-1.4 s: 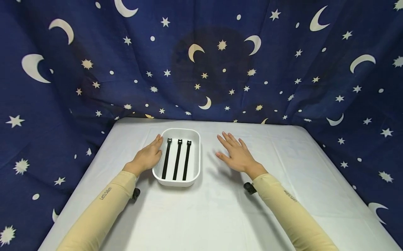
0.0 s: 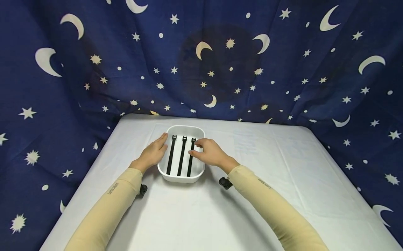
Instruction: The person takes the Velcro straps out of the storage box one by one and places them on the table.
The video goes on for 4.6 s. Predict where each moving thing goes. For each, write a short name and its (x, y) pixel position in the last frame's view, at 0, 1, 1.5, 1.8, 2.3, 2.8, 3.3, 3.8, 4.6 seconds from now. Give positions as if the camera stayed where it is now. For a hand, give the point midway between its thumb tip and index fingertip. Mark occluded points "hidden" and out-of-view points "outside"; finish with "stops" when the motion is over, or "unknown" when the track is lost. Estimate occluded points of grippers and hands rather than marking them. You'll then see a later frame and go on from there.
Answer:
black Velcro strap: (171, 155) (171, 155) (171, 155) (169, 153) (169, 153) (170, 153) (169, 153) (175, 148) (199, 137)
right hand: (198, 149) (181, 164) (175, 166) (174, 165) (176, 164) (175, 165) (174, 163) (180, 159) (204, 145)

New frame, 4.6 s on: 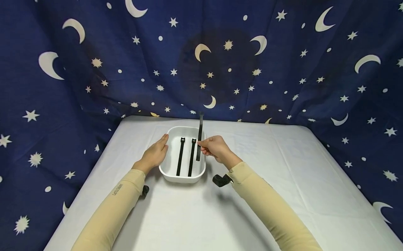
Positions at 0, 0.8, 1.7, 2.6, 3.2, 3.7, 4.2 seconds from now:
black Velcro strap: (200, 137) (219, 152) (216, 157) stops
right hand: (204, 145) (223, 160) (222, 166) (216, 147) (193, 152) (186, 162) (184, 163)

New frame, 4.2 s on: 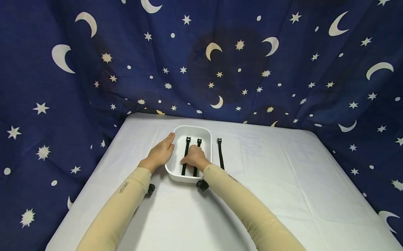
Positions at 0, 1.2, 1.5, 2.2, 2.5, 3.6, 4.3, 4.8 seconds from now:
black Velcro strap: (186, 155) (183, 154) (184, 153) (203, 141) (212, 141) (239, 158) (240, 160) (242, 161)
right hand: (190, 162) (189, 162) (188, 157) (207, 144) (215, 143) (242, 161) (242, 165) (244, 166)

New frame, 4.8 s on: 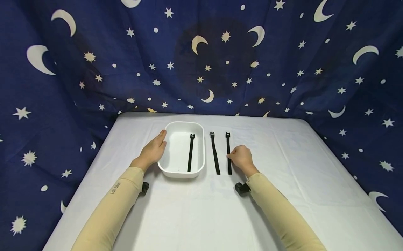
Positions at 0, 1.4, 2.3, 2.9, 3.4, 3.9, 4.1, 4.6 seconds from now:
black Velcro strap: (229, 153) (220, 152) stops
right hand: (236, 158) (210, 139) (198, 146) (192, 153) (195, 154) (193, 158) stops

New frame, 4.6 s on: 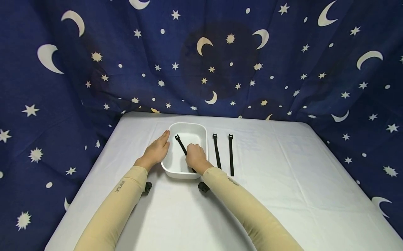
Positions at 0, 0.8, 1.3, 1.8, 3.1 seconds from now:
black Velcro strap: (186, 153) (185, 150) (194, 139) (229, 137) (253, 155)
right hand: (195, 157) (193, 152) (202, 141) (235, 139) (261, 158)

